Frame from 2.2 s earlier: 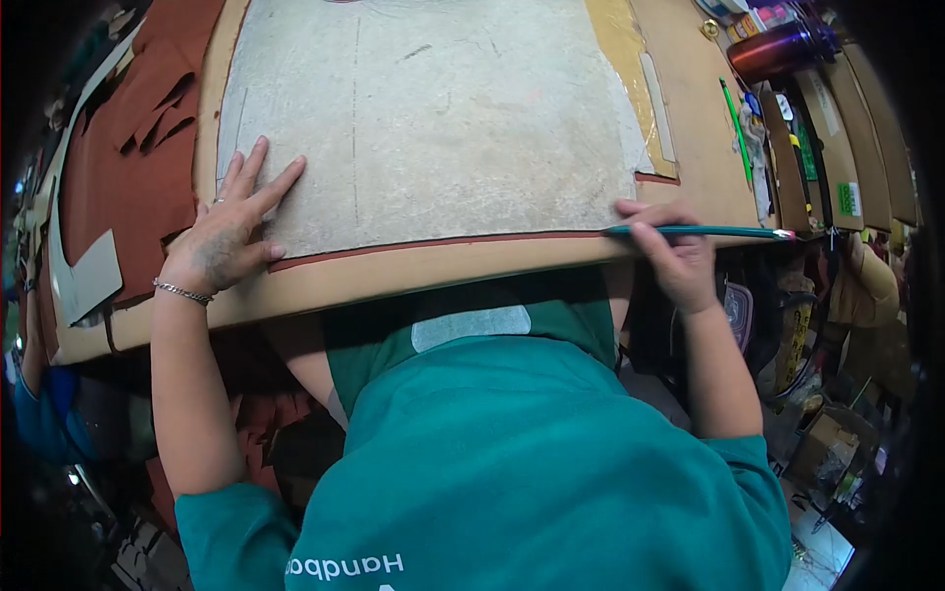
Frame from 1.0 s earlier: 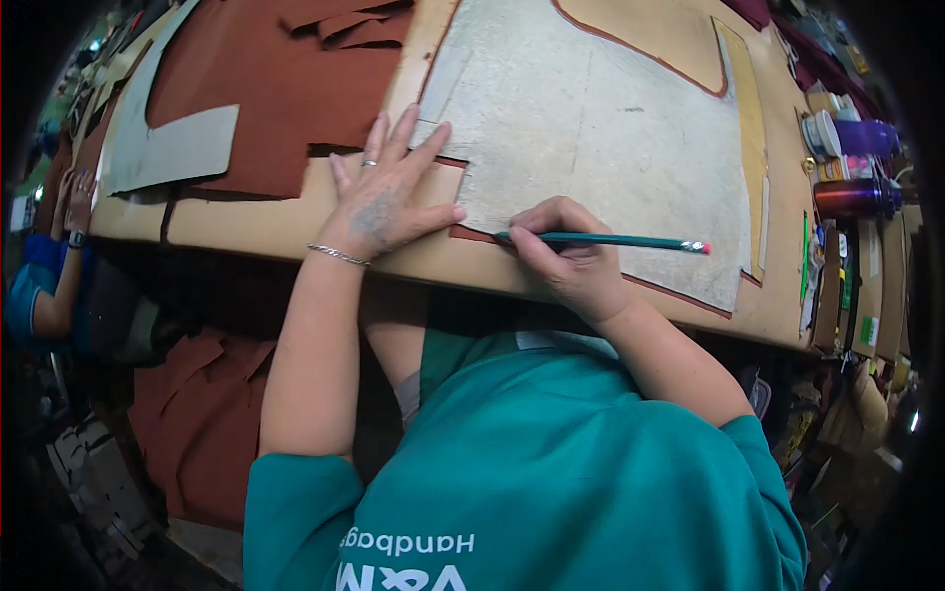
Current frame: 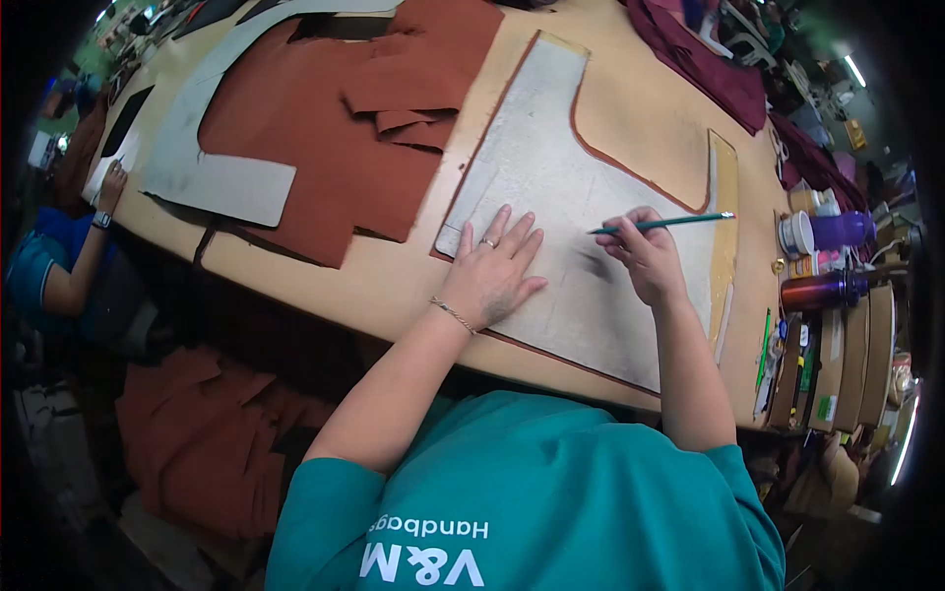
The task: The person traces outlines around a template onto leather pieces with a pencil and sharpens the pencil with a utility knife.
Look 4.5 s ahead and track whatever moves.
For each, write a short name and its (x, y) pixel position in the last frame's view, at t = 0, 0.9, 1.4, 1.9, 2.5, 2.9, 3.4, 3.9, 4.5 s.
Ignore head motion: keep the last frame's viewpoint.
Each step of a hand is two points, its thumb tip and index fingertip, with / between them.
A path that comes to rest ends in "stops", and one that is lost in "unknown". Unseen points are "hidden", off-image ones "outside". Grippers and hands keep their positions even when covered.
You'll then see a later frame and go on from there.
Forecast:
teal pencil with eraser: (661, 223) (490, 130) (547, 24) (598, 18) (573, 157) (595, 266) (602, 349) (582, 368) (583, 371)
left hand: (538, 284)/(537, 238) (534, 280)/(529, 232) (537, 278)/(535, 228) (539, 275)/(534, 228) (525, 253)/(522, 228) (587, 286)/(592, 261) (614, 323)/(597, 319) (601, 358)/(578, 358) (602, 370)/(581, 369)
right hand: (620, 220)/(623, 225) (456, 175)/(469, 170) (524, 43)/(530, 42) (570, 12)/(569, 16) (572, 143)/(558, 165) (605, 244)/(576, 266) (596, 362)/(611, 340) (577, 378)/(576, 359) (573, 386)/(565, 371)

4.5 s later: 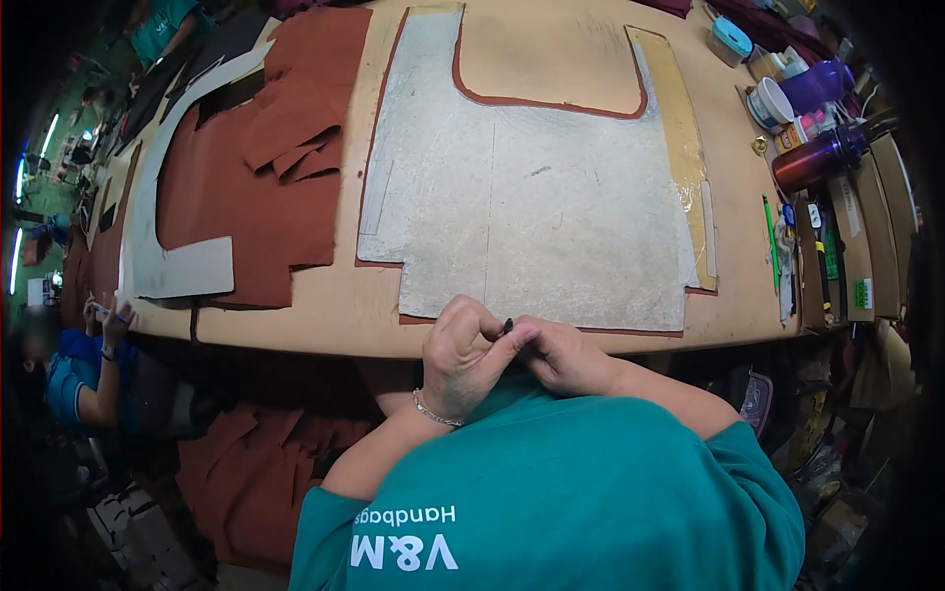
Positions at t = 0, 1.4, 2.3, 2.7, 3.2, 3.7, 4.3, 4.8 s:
teal pencil with eraser: (515, 337) (607, 250) (562, 265) (626, 303) (650, 335) (626, 315) (637, 305) (628, 327)
yellow and black pencil sharpener: hidden hidden hidden hidden hidden (811, 242) (737, 261) (743, 254)
left hand: (530, 332)/(498, 338) (368, 276)/(362, 269) (571, 250)/(581, 232) (623, 314)/(638, 282) (648, 343)/(657, 323) (633, 325)/(635, 308) (642, 313)/(645, 290) (635, 320)/(643, 295)
right hand: (520, 354)/(502, 340) (602, 269)/(607, 250) (694, 321)/(696, 303) (793, 305)/(795, 304) (800, 252)/(797, 243) (803, 251)/(813, 237) (743, 262)/(746, 251) (780, 290)/(789, 284)

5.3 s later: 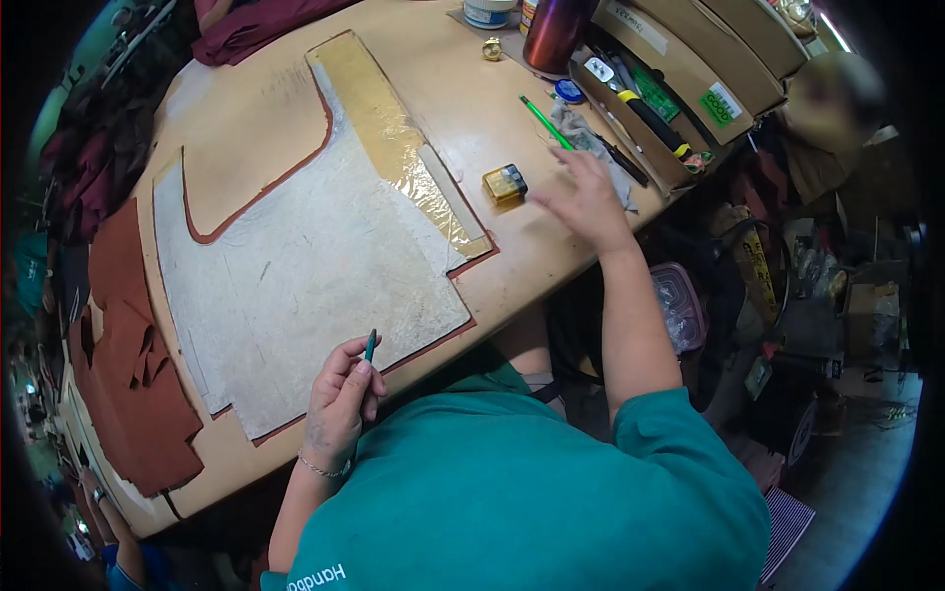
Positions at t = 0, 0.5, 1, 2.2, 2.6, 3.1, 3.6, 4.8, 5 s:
teal pencil with eraser: (366, 362) (361, 347) (345, 368) (404, 384) (373, 366) (370, 376) (396, 379) (386, 360) (384, 405)
yellow and black pencil sharpener: (505, 185) (403, 328) (388, 348) (260, 346) (300, 379) (331, 394) (351, 402) (350, 390) (361, 399)
left hand: (367, 364)/(377, 339) (398, 348)/(387, 316) (377, 368)/(365, 333) (223, 366)/(234, 325) (305, 402)/(259, 347) (335, 422)/(312, 380) (356, 422)/(334, 389) (356, 416)/(334, 381) (360, 426)/(346, 401)
right hand: (542, 189)/(555, 156) (417, 357)/(391, 305) (389, 368)/(376, 339) (430, 394)/(427, 380) (423, 362)/(389, 353) (410, 371)/(370, 366) (404, 391)/(400, 378) (377, 390)/(373, 375) (380, 408)/(388, 400)

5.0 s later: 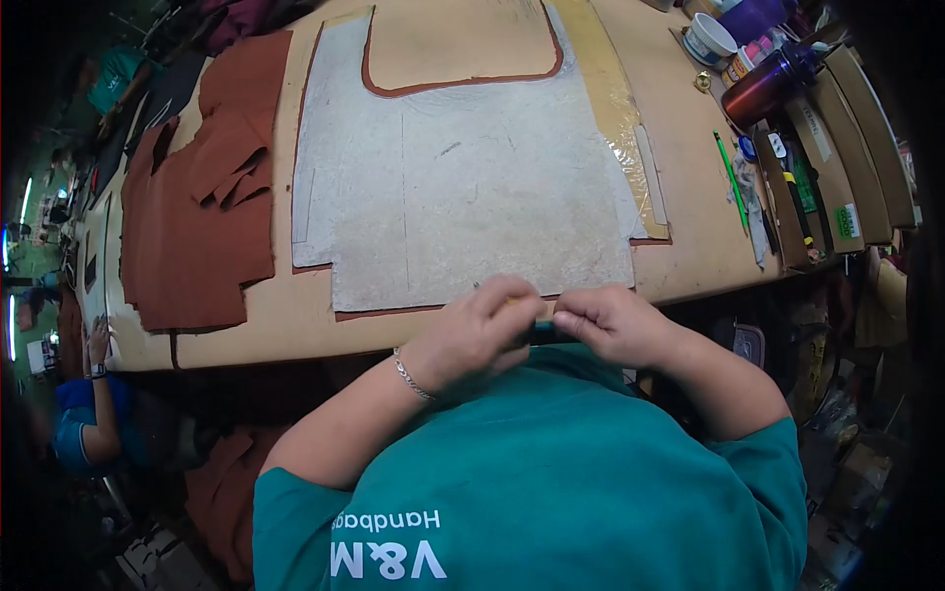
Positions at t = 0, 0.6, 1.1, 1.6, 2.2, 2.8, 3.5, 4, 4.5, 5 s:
teal pencil with eraser: (558, 327) (591, 294) (595, 326) (572, 301) (561, 299) (566, 301) (530, 277) (498, 257) (481, 280) (401, 250)
yellow and black pencil sharpener: (512, 315) (514, 307) (464, 301) (492, 343) (500, 317) (522, 312) (821, 189) hidden hidden hidden
left hand: (521, 338)/(536, 305) (529, 320)/(530, 278) (485, 318)/(501, 268) (506, 363)/(524, 277) (517, 336)/(515, 260) (521, 329)/(525, 251) (465, 300)/(456, 314) (472, 265)/(472, 238) (385, 260)/(397, 258) (357, 261)/(362, 251)
right hand: (557, 328)/(559, 324) (561, 315)/(564, 304) (580, 308)/(592, 340) (565, 288)/(576, 312) (527, 326)/(532, 306) (523, 331)/(527, 297) (809, 183)/(823, 196) (493, 272)/(507, 272) (446, 281)/(424, 244) (399, 248)/(385, 244)

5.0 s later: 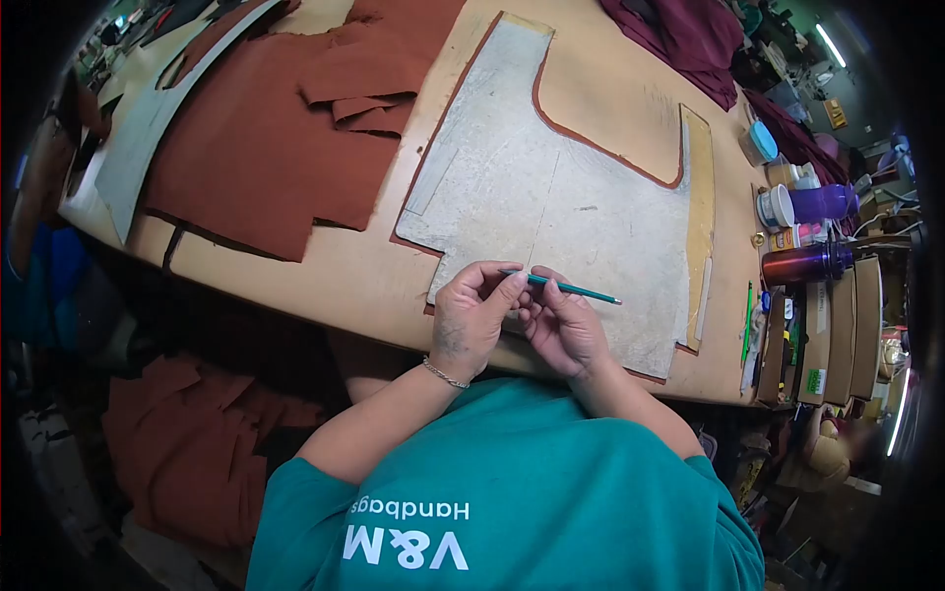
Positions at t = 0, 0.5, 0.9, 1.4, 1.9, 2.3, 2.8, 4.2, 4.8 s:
teal pencil with eraser: (561, 287) (565, 292) (570, 301) (592, 306) (597, 315) (603, 322) (609, 310) (450, 268) (583, 347)
left hand: (523, 277)/(524, 269) (525, 275)/(521, 278) (530, 270)/(521, 285) (549, 271)/(545, 281) (550, 276)/(556, 274) (553, 279)/(564, 276) (545, 283)/(554, 280) (459, 173)/(487, 173) (614, 298)/(611, 290)
right hand: (553, 282)/(535, 270) (555, 284)/(534, 278) (559, 289)/(541, 289) (575, 295)/(561, 285) (574, 302)/(564, 284) (578, 308)/(573, 289) (604, 291)/(587, 298) (761, 377)/(762, 375) (784, 370)/(787, 368)

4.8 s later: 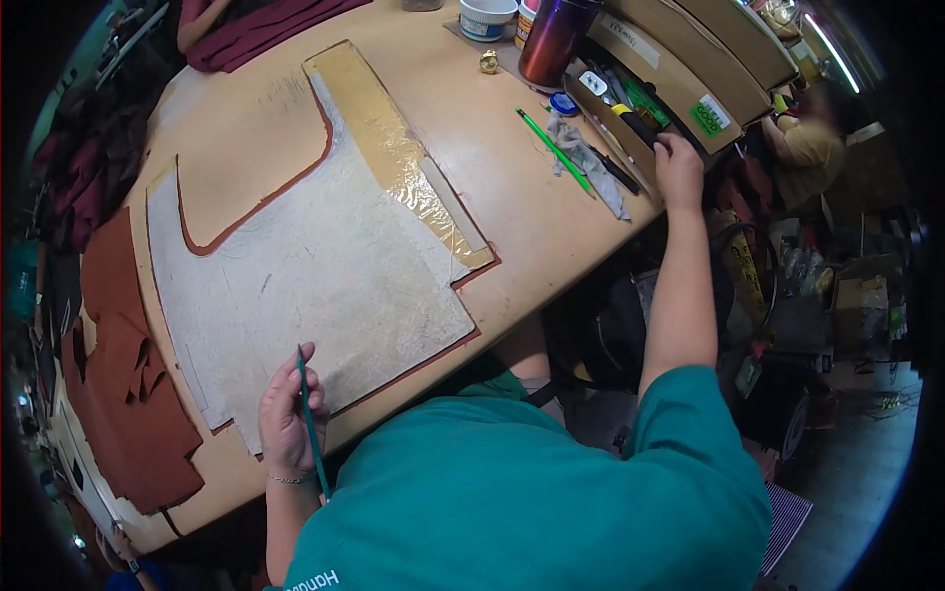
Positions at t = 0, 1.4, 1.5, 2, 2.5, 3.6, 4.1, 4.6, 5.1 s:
teal pencil with eraser: (312, 424) (301, 380) (305, 379) (323, 387) (324, 401) (313, 405) (312, 405) (308, 394) (318, 439)
yellow and black utility knife: (631, 118) (455, 277) (454, 282) (459, 292) (453, 300) (368, 383) (370, 375) (408, 304) (365, 386)
left hand: (292, 367)/(306, 345) (300, 384)/(305, 363) (305, 386)/(310, 365) (322, 392)/(332, 378) (320, 393)/(337, 386) (320, 393)/(325, 369) (317, 386)/(331, 378) (309, 388)/(321, 365) (313, 403)/(315, 363)
right hand: (654, 146)/(657, 139) (462, 287)/(449, 280) (462, 288)/(452, 290) (465, 296)/(449, 288) (453, 311)/(450, 309) (394, 402)/(351, 369) (393, 395)/(351, 363) (418, 337)/(395, 288) (390, 407)/(351, 369)

